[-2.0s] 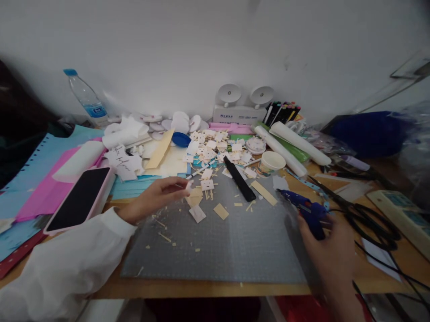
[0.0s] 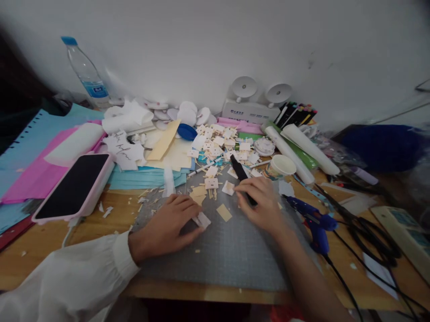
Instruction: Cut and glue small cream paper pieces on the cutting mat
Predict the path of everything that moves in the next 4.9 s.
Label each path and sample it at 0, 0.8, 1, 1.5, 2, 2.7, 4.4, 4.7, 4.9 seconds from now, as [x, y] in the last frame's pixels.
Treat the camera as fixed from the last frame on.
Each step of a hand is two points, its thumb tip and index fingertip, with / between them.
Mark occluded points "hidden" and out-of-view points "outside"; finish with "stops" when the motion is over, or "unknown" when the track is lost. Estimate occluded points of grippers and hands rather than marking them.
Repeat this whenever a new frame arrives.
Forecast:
small whitish folded paper piece: [203, 220] [202, 224] [202, 224] [202, 224] [204, 213] hidden [177, 221] [183, 209] [184, 203]
long cream paper strip: [270, 196] [267, 193] [268, 193] [264, 197] [275, 201] [235, 240] outside outside [101, 303]
left hand: [203, 228]/[206, 215] [192, 213]/[202, 200] [196, 220]/[207, 207] [188, 232]/[199, 215] [202, 218]/[207, 208] [221, 227]/[224, 231] [135, 291]/[151, 272] [114, 266]/[130, 253] unknown
right hand: [239, 193]/[234, 190] [273, 204]/[265, 196] [271, 208]/[264, 201] [278, 216]/[269, 213] [287, 212]/[286, 201] [237, 252]/[227, 237] [220, 223]/[212, 212] [190, 210]/[190, 209] [194, 199]/[194, 202]

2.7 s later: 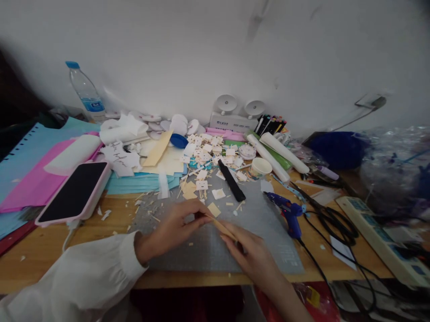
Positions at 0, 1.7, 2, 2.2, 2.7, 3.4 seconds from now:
small whitish folded paper piece: hidden [174, 207] [178, 205] [179, 200] [180, 188] [183, 190]
long cream paper strip: [222, 228] [137, 288] [135, 295] [114, 270] [75, 222] [191, 240]
left hand: [210, 216]/[212, 220] [144, 254]/[154, 247] [128, 238]/[136, 234] unknown
right hand: [224, 239]/[216, 227] [210, 216]/[203, 208] [184, 209]/[184, 209] [187, 199]/[187, 202] [187, 177]/[180, 174] [193, 235]/[185, 239]

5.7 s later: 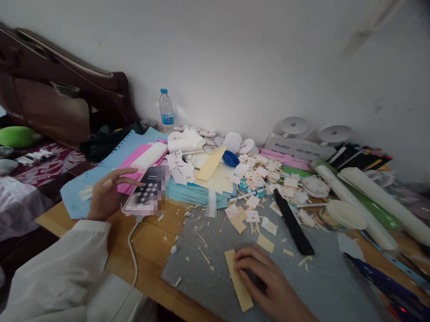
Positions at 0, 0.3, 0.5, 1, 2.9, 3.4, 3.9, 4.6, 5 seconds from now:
left hand: [116, 179]/[134, 175] [119, 193]/[136, 186] [123, 196]/[141, 185] [137, 188]/[151, 177] [153, 199]/[147, 177] [147, 195]/[154, 191] [141, 192]/[149, 188] [146, 192]/[157, 192] [146, 197]/[156, 196]

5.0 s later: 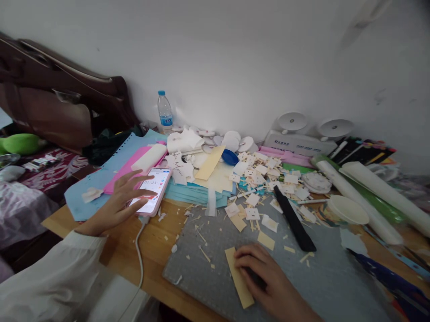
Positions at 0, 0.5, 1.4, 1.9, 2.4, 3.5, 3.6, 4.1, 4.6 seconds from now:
left hand: [146, 198]/[156, 196] [138, 175]/[151, 175] [121, 197]/[140, 195] [131, 197]/[146, 194] [133, 197]/[148, 194] [134, 207]/[149, 204] [135, 208]/[148, 203] [124, 197]/[137, 194] [126, 195]/[139, 191]

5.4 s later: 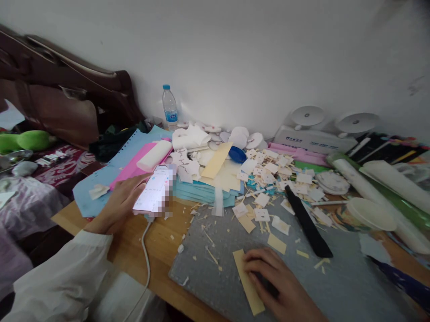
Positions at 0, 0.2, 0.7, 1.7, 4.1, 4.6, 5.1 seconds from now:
right hand: [254, 275]/[244, 275] [254, 274]/[244, 273] [256, 276]/[245, 274] [273, 276]/[288, 303] unknown

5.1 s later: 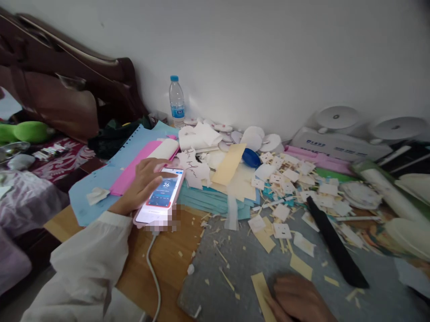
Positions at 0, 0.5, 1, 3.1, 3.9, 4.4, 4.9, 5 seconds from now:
left hand: [161, 178]/[176, 178] [161, 185]/[173, 189] [156, 182]/[168, 187] [154, 192]/[168, 189] unknown
right hand: [268, 291]/outside [269, 290]/outside [268, 290]/outside [268, 292]/outside [309, 298]/outside [301, 289]/outside stops

